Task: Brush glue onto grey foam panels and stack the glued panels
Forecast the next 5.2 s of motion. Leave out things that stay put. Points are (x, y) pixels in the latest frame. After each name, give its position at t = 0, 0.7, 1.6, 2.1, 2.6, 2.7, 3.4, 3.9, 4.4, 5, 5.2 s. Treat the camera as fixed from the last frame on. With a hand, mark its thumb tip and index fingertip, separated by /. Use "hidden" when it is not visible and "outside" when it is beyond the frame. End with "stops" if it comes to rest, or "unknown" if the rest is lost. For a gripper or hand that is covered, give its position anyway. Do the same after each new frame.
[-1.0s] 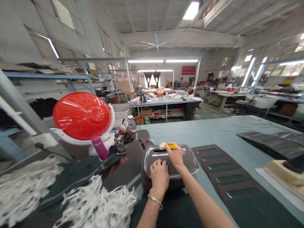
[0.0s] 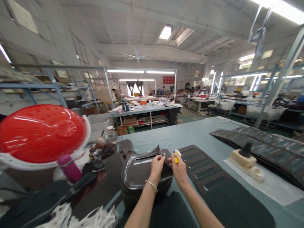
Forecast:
yellow-handled glue brush: (177, 158) (213, 189) (250, 179) (242, 178) (242, 177) (241, 177) (243, 177) (243, 177) (242, 174) (230, 191) (209, 208)
grey slotted foam panel: (151, 163) (198, 204) (252, 213) (247, 208) (245, 207) (245, 207) (244, 204) (244, 206) (245, 206) (249, 198) (249, 198)
dark green fabric sheet: (164, 215) (164, 215) (164, 215) (164, 215) (164, 215) (164, 215) (164, 215) (164, 215) (164, 215) (164, 215) outside
left hand: (165, 155)/(165, 158) (180, 188)/(185, 181) (232, 217)/(221, 216) (229, 216)/(222, 208) (227, 218)/(219, 207) (226, 218)/(219, 207) (224, 214)/(217, 205) (223, 215)/(216, 205) (225, 215)/(217, 205) outside outside/(200, 216)
right hand: (173, 157)/(171, 157) (209, 187)/(209, 186) (249, 183)/(246, 180) (242, 182)/(238, 179) (239, 181)/(238, 178) (239, 181)/(238, 178) (241, 181)/(240, 180) (240, 182)/(239, 180) (241, 182)/(240, 179) (227, 203)/(228, 202) (208, 221)/(209, 218)

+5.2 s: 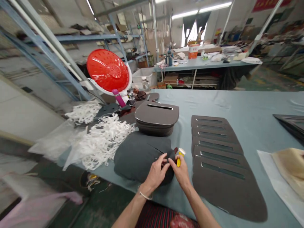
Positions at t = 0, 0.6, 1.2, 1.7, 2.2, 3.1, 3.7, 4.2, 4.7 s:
yellow-handled glue brush: (180, 158) (203, 170) (289, 217) (285, 217) (219, 147) (143, 97) (179, 114) (129, 117) (153, 106)
dark green fabric sheet: (142, 156) (167, 167) (232, 208) (235, 208) hidden hidden (166, 145) stops
left hand: (166, 163)/(167, 154) (157, 156)/(153, 152) (202, 199)/(199, 180) (229, 209)/(231, 205) (178, 148)/(180, 144) (145, 121)/(145, 115) (146, 120)/(148, 115) (135, 106)/(140, 107) (141, 113)/(142, 110)
right hand: (171, 161)/(175, 161) (193, 175)/(196, 173) (276, 222)/(271, 212) (270, 210)/(271, 210) (207, 140)/(211, 139) (142, 95)/(144, 97) (179, 111)/(179, 116) (129, 117)/(130, 116) (150, 104)/(153, 105)

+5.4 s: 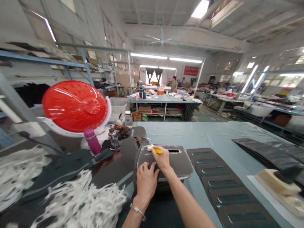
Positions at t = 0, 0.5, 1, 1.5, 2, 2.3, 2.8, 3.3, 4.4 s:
yellow-handled glue brush: (155, 150) (197, 158) (197, 163) (224, 182) outside outside hidden hidden outside
dark green fabric sheet: (240, 212) (240, 212) (240, 212) (240, 212) (240, 212) (240, 212) outside outside outside
grey slotted foam panel: (165, 161) (165, 161) (174, 159) (188, 188) outside outside outside outside outside
left hand: (157, 169)/(155, 162) (165, 165)/(164, 163) (182, 153)/(181, 153) (188, 186)/(191, 179) outside outside outside outside outside
right hand: (158, 148)/(156, 148) (195, 156)/(193, 154) (192, 162)/(190, 162) (221, 178)/(217, 177) outside outside unknown

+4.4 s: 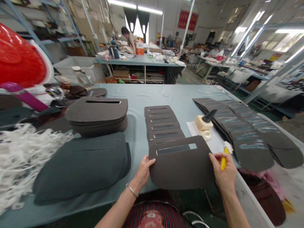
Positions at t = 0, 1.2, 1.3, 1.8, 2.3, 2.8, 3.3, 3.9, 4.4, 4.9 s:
yellow-handled glue brush: (225, 156) (201, 157) (201, 157) (201, 157) (201, 157) (199, 154) (200, 164) (225, 158) (216, 135) (215, 141)
grey slotted foam panel: (182, 163) (174, 165) stops
left hand: (155, 160)/(155, 155) (154, 160)/(150, 158) (153, 160)/(150, 158) (153, 159)/(149, 158) (153, 160)/(150, 158) (149, 160)/(149, 159) (180, 172)/(179, 172) (180, 180)/(174, 184) unknown
right hand: (211, 155)/(216, 156) (195, 157)/(197, 157) (195, 157)/(196, 157) (195, 157)/(196, 156) (195, 157)/(196, 157) (194, 158)/(195, 155) (190, 164)/(191, 160) (224, 155)/(221, 153) (215, 134)/(213, 134) (212, 142)/(212, 142)

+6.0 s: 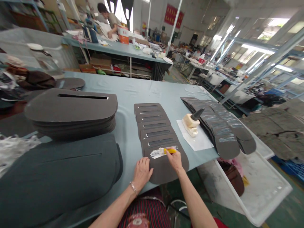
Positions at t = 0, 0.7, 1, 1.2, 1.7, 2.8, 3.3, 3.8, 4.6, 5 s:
yellow-handled glue brush: (168, 151) (157, 140) (177, 137) (174, 136) (178, 138) (159, 145) (158, 146) (175, 148) (160, 134) (178, 130)
left hand: (151, 168)/(151, 161) (148, 152)/(148, 147) (148, 151)/(147, 146) (148, 151)/(147, 146) (148, 151)/(147, 146) (150, 159)/(151, 154) (150, 160)/(151, 154) (149, 160)/(149, 154) (148, 148)/(149, 144) (146, 144)/(149, 141)
right hand: (169, 151)/(168, 151) (159, 140)/(158, 140) (174, 136)/(173, 137) (173, 136)/(173, 136) (175, 138)/(174, 139) (163, 144)/(161, 144) (165, 143)/(164, 143) (175, 148)/(174, 149) (161, 135)/(159, 136) (176, 128)/(175, 130)

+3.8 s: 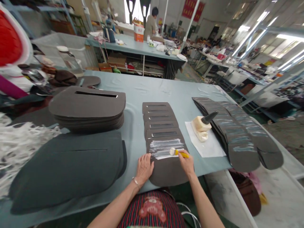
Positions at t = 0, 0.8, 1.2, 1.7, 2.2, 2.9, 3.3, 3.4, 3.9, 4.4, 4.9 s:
yellow-handled glue brush: (180, 153) (165, 137) (185, 134) (182, 131) (219, 138) (192, 135) (168, 132) (176, 132) (160, 126) (154, 122) (174, 121)
left hand: (152, 162)/(152, 156) (152, 149)/(153, 146) (150, 145)/(153, 143) (151, 141)/(152, 139) (148, 137)/(147, 135) (150, 137)/(149, 135) (150, 139)/(151, 135) (150, 139)/(150, 135) (150, 135)/(151, 132) (148, 130)/(150, 128) (147, 130)/(150, 129)
right hand: (179, 153)/(178, 154) (166, 138)/(164, 138) (183, 132)/(182, 133) (181, 131)/(179, 132) (220, 138)/(218, 138) (196, 135)/(196, 135) (166, 132)/(165, 132) (176, 132)/(175, 132) (163, 126)/(162, 126) (157, 122)/(156, 122) (172, 120)/(171, 122)

